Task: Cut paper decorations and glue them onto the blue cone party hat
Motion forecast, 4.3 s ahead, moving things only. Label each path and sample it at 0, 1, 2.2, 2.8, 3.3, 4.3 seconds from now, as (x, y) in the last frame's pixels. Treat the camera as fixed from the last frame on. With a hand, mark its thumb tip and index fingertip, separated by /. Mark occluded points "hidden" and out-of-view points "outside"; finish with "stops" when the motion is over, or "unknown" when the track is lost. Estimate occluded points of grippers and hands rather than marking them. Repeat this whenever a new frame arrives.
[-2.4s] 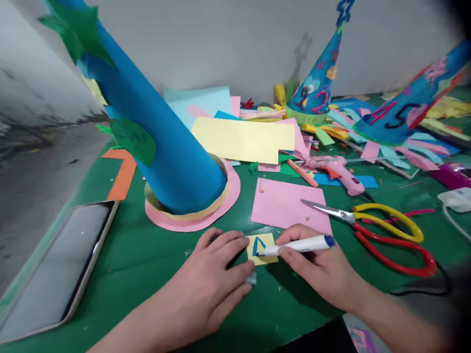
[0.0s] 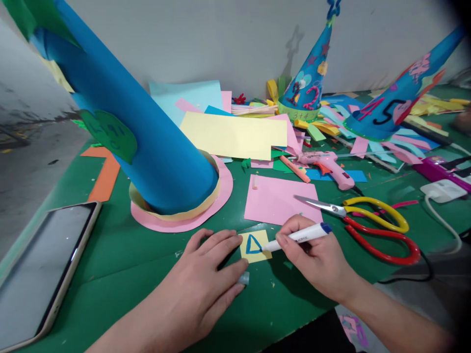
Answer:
white marker with blue end: (298, 236) (314, 215) (303, 196) (293, 201) (284, 201) (301, 178)
clear marker cap: (244, 278) (243, 280) (243, 215) (245, 218) (247, 219) (260, 186)
left hand: (236, 277)/(253, 269) (235, 280)/(253, 270) (246, 224)/(250, 224) (245, 227)/(251, 215) (244, 229)/(249, 221) (244, 237)/(247, 208)
right hand: (279, 239)/(283, 247) (311, 209)/(302, 214) (305, 186)/(299, 195) (293, 192)/(288, 200) (284, 195)/(282, 200) (304, 167)/(300, 173)

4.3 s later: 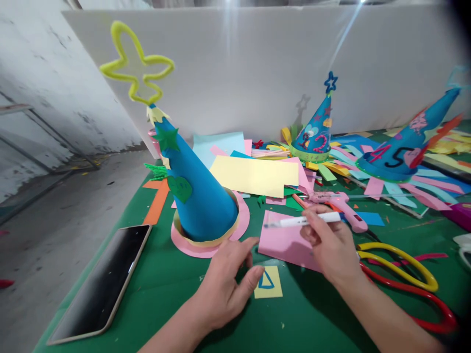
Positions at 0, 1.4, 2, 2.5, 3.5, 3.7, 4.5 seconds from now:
white marker with blue end: (308, 220) (300, 211) stops
clear marker cap: (273, 224) (279, 202) stops
small yellow paper with blue triangle: (267, 281) (264, 279) (263, 278) (261, 279) (266, 285) (270, 267) (269, 239)
left hand: (258, 268)/(262, 242) (267, 303)/(257, 273) (266, 300)/(252, 272) (263, 300)/(251, 273) (261, 299)/(255, 276) (263, 294)/(259, 257) (261, 232)/(261, 246)
right hand: (308, 213)/(306, 216) (276, 293)/(275, 271) (277, 292)/(275, 276) (275, 293)/(273, 273) (283, 284)/(280, 288) (284, 262)/(287, 273) (278, 233)/(273, 235)

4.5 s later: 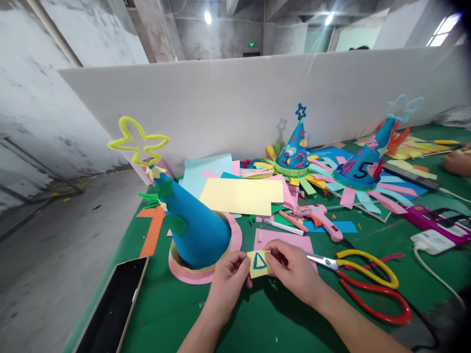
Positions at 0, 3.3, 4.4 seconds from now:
small yellow paper with blue triangle: (260, 263) (244, 245) (239, 233)
scissors with red and yellow handles: (344, 268) (283, 283) hidden
left hand: (253, 256)/(254, 269) (237, 246)/(235, 258) (240, 241)/(241, 253)
right hand: (267, 256)/(263, 258) (286, 288)/(274, 289) unknown

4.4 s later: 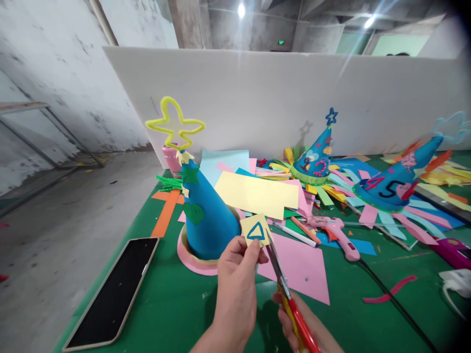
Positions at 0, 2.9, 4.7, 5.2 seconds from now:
small yellow paper with blue triangle: (256, 231) (263, 237) (268, 243) (265, 244)
left hand: (257, 240)/(257, 252) (265, 246)/(267, 259) (271, 252)/(272, 266) (263, 251)/(265, 262)

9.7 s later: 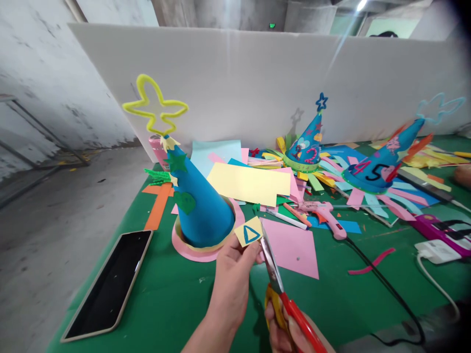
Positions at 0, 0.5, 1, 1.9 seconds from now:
left hand: (258, 241)/(260, 239) (253, 236)/(254, 237) (254, 239)/(252, 248) (254, 240)/(253, 244)

